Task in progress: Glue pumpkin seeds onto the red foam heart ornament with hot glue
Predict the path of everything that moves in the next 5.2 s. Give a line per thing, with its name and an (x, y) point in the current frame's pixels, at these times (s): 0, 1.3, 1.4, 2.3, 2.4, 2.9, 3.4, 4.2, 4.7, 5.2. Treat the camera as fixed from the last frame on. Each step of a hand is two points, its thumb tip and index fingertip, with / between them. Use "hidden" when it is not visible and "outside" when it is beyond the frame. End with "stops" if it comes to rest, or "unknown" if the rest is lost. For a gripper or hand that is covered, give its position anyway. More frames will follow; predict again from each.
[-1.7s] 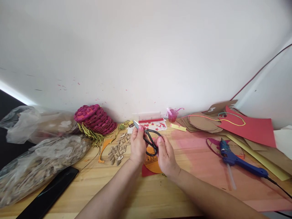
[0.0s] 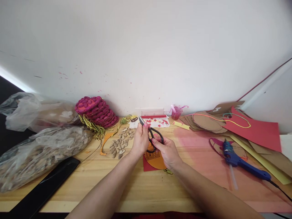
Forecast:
black-handled scissors: (151, 133) (145, 132) (143, 132) (155, 138) (154, 139) (148, 133) (144, 132) (152, 133) (163, 128) (171, 133)
right hand: (151, 139)/(154, 142) (152, 137)/(152, 143) (149, 140)/(152, 143) (154, 137)/(157, 140) (154, 135)/(156, 140) (151, 140)/(154, 142) (154, 137)/(154, 132) (155, 139)/(154, 144) (159, 133)/(160, 132) (165, 136)/(172, 138)

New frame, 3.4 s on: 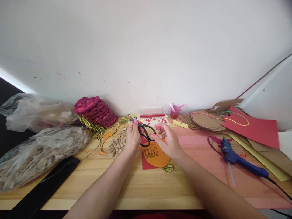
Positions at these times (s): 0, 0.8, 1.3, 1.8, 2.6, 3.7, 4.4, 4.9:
black-handled scissors: (143, 131) (151, 132) (161, 126) (170, 132) (193, 118) (163, 133) (160, 140) (160, 139)
red foam and orange cardboard heart ornament: (156, 156) (156, 156) (156, 156) (157, 153) (162, 117) (134, 113) (133, 118) (133, 119)
left hand: (138, 119)/(142, 124) (148, 124)/(151, 130) (151, 125)/(153, 128) (149, 156)/(147, 135) (138, 116)/(137, 113) (133, 117)/(130, 111) (134, 122)/(131, 117) (135, 122)/(132, 118)
right hand: (152, 135)/(152, 130) (154, 138)/(153, 143) (158, 132)/(158, 130) (163, 134)/(170, 137) (175, 117)/(183, 119) (154, 133)/(161, 135) (151, 139)/(158, 143) (150, 138)/(159, 143)

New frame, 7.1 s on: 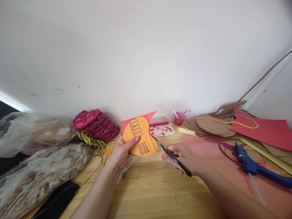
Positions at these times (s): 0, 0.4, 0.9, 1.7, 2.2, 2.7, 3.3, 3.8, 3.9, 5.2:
black-handled scissors: (171, 155) (176, 142) (170, 148) (173, 151) (172, 151) (172, 150) stops
red foam and orange cardboard heart ornament: (139, 136) (140, 137) (146, 139) (152, 144) (154, 144) (152, 144) (149, 142) (148, 142) (149, 144) (146, 145)
left hand: (139, 137)/(137, 129) (140, 138)/(139, 131) (146, 141)/(145, 134) (155, 145)/(152, 138) (157, 146)/(153, 137) (155, 145)/(152, 138) (152, 142)/(147, 135) (150, 141)/(142, 129) (150, 142)/(144, 130) (147, 144)/(142, 129)
right hand: (161, 158)/(170, 161) (166, 142)/(172, 149) (162, 148)/(170, 152) (163, 146)/(163, 153) (163, 146)/(163, 152) (161, 147)/(170, 154) (160, 148)/(171, 154) (161, 147)/(169, 153) (163, 145)/(171, 153) (163, 147)/(172, 153)

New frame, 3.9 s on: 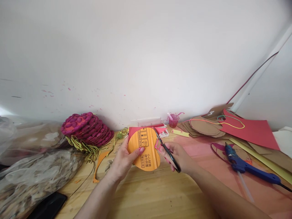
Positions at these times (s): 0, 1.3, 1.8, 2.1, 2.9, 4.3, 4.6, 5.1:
red foam and orange cardboard heart ornament: (144, 147) (141, 148) (141, 149) (139, 149) (136, 146) (133, 148) stops
left hand: (145, 146)/(139, 133) (142, 148)/(137, 132) (141, 148)/(137, 133) (140, 146)/(130, 130) (136, 142)/(127, 130) (132, 142)/(125, 128) (134, 144)/(128, 130) (134, 144)/(127, 129)
right hand: (157, 148)/(166, 155) (158, 150)/(166, 156) (158, 149)/(166, 156) (157, 151)/(168, 156) (156, 150)/(167, 157) (155, 158)/(167, 160) stops

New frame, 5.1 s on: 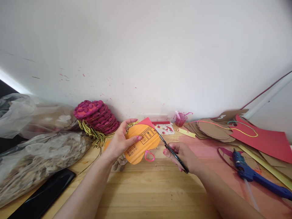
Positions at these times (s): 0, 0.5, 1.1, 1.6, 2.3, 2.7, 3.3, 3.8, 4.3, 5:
red foam and orange cardboard heart ornament: (141, 142) (140, 141) (143, 143) (143, 142) (141, 143) (144, 147) (145, 145) (148, 132) stops
left hand: (142, 136)/(136, 121) (141, 134)/(133, 119) (144, 137)/(139, 124) (144, 136)/(138, 124) (143, 137)/(138, 124) (146, 141)/(142, 128) (146, 141)/(142, 129) (143, 131)/(143, 128) stops
right hand: (161, 153)/(172, 157) (161, 155)/(170, 157) (163, 152)/(170, 158) (162, 152)/(171, 158) (160, 156)/(172, 158) (161, 157)/(173, 158) (163, 154)/(174, 156) (164, 148)/(174, 152) stops

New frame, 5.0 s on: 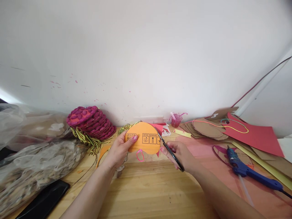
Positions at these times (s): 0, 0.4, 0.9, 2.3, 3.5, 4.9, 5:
black-handled scissors: (170, 150) (170, 151) (170, 151) (172, 154) (172, 140) (172, 147) (170, 147)
red foam and orange cardboard heart ornament: (143, 137) (143, 138) (144, 142) (144, 148) (142, 139) (139, 139) (147, 143)
left hand: (138, 136)/(139, 131) (138, 136)/(139, 131) (139, 139)/(140, 135) (141, 144)/(141, 138) (142, 140)/(140, 134) (139, 141)/(138, 140) (142, 144)/(143, 144)
right hand: (159, 148)/(167, 155) (158, 150)/(167, 155) (158, 151)/(170, 155) (160, 157)/(173, 156) (165, 138)/(167, 148) (163, 144)/(166, 153) (164, 143)/(163, 154)

